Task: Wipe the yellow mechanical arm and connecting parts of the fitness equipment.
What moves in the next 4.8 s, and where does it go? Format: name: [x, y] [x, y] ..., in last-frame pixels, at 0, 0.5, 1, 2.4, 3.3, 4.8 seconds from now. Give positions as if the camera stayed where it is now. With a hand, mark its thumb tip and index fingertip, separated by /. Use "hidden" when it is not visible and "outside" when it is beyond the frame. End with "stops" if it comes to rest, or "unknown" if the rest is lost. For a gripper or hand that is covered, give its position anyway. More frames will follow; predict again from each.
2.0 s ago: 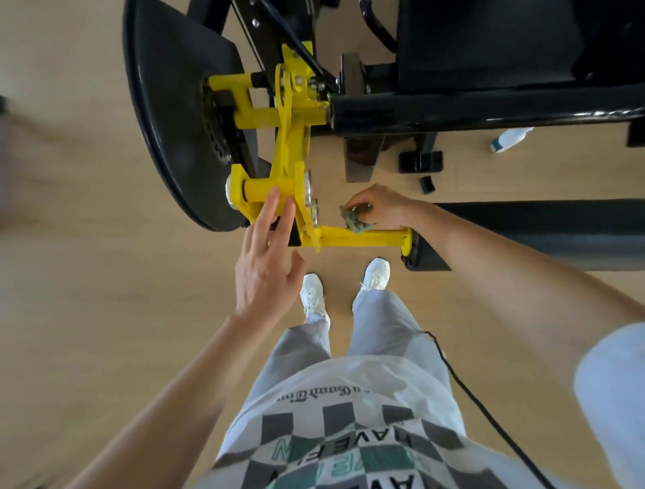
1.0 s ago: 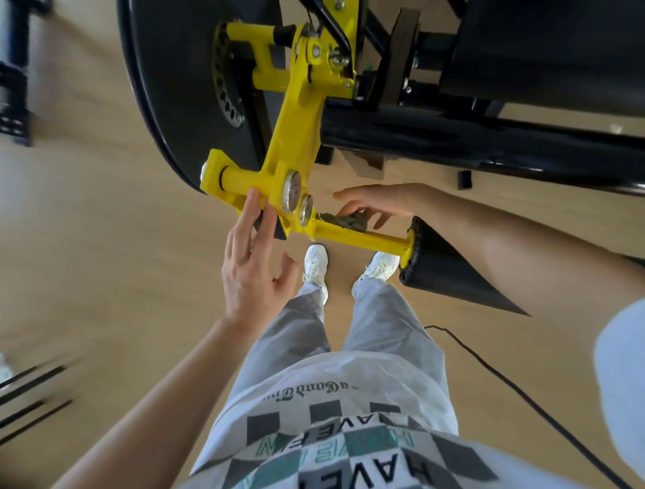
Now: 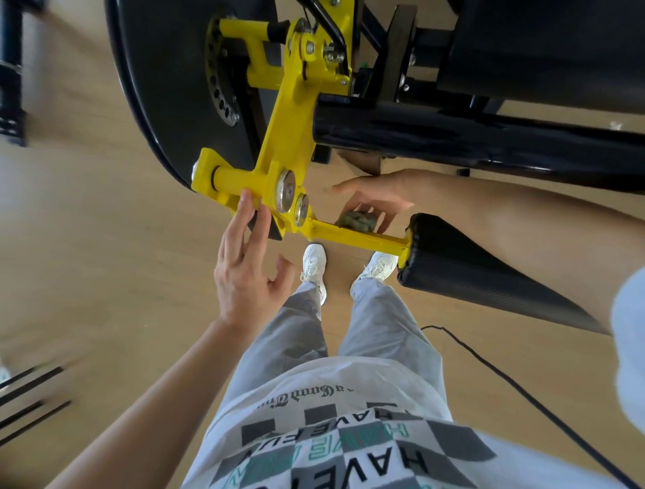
green cleaning cloth: hidden hidden [374, 224] [146, 149] [258, 111] [280, 110]
left hand: [278, 251]/[268, 206] [280, 251]/[269, 207] [277, 253]/[268, 206] [155, 167]/[151, 120] [264, 124]/[268, 106] [280, 118]/[280, 121]

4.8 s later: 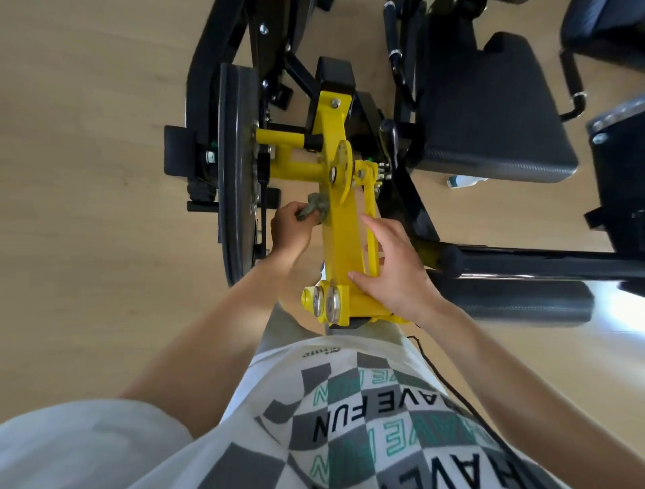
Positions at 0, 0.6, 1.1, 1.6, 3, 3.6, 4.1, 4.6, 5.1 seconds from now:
green cleaning cloth: [314, 206] [315, 208] [314, 201] [321, 262] [331, 153] [279, 115] [300, 127] [274, 176] [309, 159]
left hand: [318, 213]/[313, 214] [326, 213]/[318, 214] [321, 207]/[325, 205] [323, 266]/[324, 260] [331, 186]/[333, 155] [304, 146]/[294, 122] [310, 171]/[310, 146] [291, 192]/[289, 181] [320, 187]/[324, 161]
right hand: [347, 272]/[365, 211] [348, 269]/[362, 212] [347, 269]/[362, 212] [348, 270]/[362, 215] [357, 255]/[358, 210] [361, 249]/[365, 196] [358, 240]/[368, 180] [359, 233]/[375, 175] [359, 233]/[374, 176]

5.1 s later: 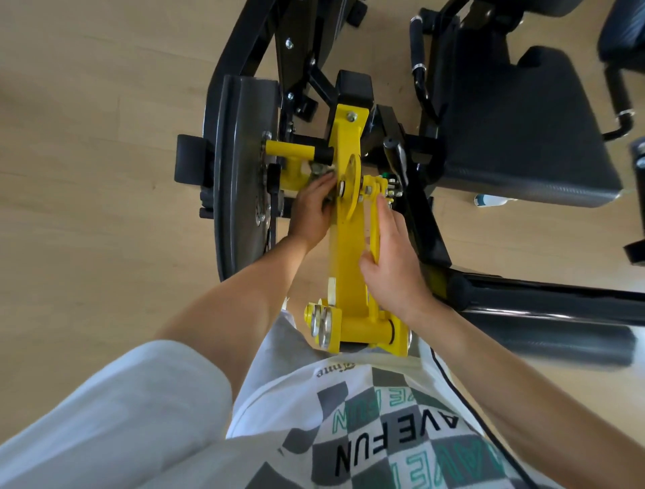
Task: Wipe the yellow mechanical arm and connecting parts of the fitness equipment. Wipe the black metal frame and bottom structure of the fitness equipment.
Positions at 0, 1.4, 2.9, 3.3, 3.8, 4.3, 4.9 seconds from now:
green cleaning cloth: [319, 171] [303, 195] [308, 197] [302, 196] [338, 229] [492, 384] outside
left hand: [329, 201]/[335, 175] [292, 191]/[309, 189] [309, 190]/[312, 192] [296, 190]/[302, 193] [318, 205]/[323, 220] [477, 393]/[494, 359] outside
right hand: [362, 251]/[381, 193] [363, 250]/[382, 193] [363, 250]/[383, 191] [364, 250]/[383, 190] [355, 249]/[386, 188] [500, 397]/[512, 395] outside

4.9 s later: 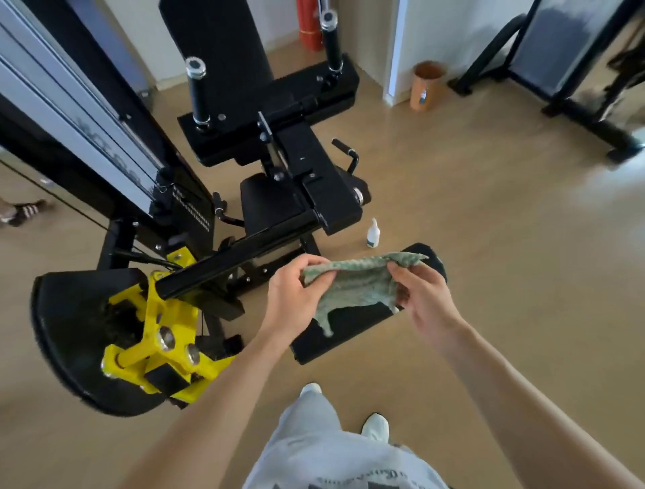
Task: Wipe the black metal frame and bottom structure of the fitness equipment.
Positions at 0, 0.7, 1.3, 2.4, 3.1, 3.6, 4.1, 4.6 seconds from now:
green cleaning cloth: [358, 284] [329, 192] [330, 177] [317, 139] [375, 147] [392, 73] [311, 64] [240, 97]
left hand: [330, 271]/[331, 270] [327, 210]/[325, 199] [339, 185]/[330, 182] [329, 157]/[316, 143] [366, 150]/[360, 146] [386, 70]/[382, 64] [304, 66]/[299, 60] [244, 102]/[234, 100]
right hand: [389, 267]/[383, 266] [349, 210]/[334, 200] [345, 177]/[335, 176] [334, 150]/[315, 144] [372, 149]/[373, 144] [393, 81]/[392, 69] [314, 61]/[306, 72] [236, 94]/[232, 93]

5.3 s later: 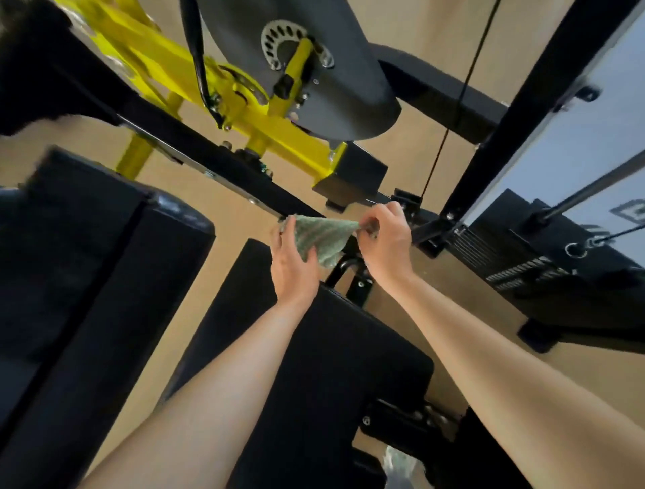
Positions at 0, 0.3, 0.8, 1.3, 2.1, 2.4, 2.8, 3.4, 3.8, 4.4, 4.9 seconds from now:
green cleaning cloth: [324, 237] [305, 220] [307, 230] [312, 218] [371, 252] [346, 234] [351, 241] [361, 246] [297, 205] [266, 191] [287, 206]
left hand: [314, 248]/[292, 216] [298, 239]/[285, 220] [287, 253]/[268, 238] [285, 256]/[273, 249] [285, 257]/[275, 256] [285, 257]/[276, 256] [286, 257]/[277, 256] stops
right hand: [364, 234]/[363, 227] [315, 236]/[309, 220] [311, 243]/[310, 245] [316, 229]/[317, 222] [376, 254]/[372, 248] [345, 238]/[346, 232] [351, 243]/[345, 228] [370, 251]/[356, 238] [307, 232]/[288, 201] [289, 214]/[256, 189] [307, 225]/[275, 203]

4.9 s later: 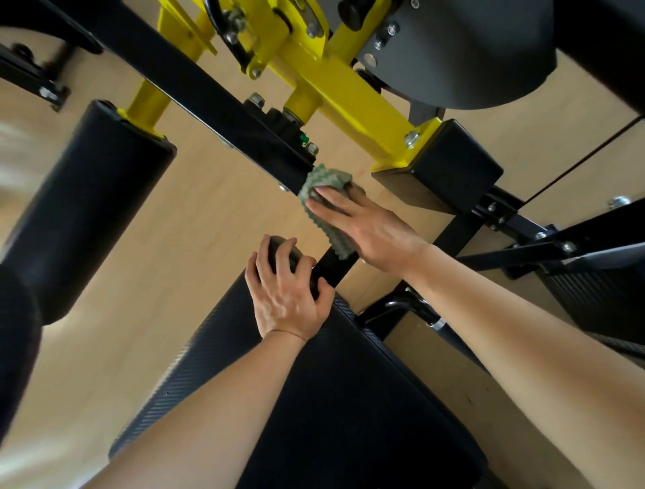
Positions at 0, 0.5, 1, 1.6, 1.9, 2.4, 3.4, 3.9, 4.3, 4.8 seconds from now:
green cleaning cloth: [329, 202] [400, 249] [465, 156] [478, 155] [445, 160] [459, 156] [388, 139] [390, 123] [348, 132] [373, 167]
left hand: [315, 278]/[303, 273] [317, 277]/[303, 273] [315, 276]/[302, 272] [316, 277]/[304, 272] [316, 277]/[303, 272] [316, 276]/[304, 275] [384, 126]/[373, 111] [389, 143]/[387, 124] [337, 139]/[331, 125] [377, 189]/[370, 182]
right hand: [352, 232]/[312, 197] [410, 256]/[395, 229] [444, 196]/[449, 149] [463, 195]/[477, 137] [416, 225]/[407, 174] [451, 206]/[439, 153] [435, 175]/[485, 122] [426, 179]/[466, 133] stops

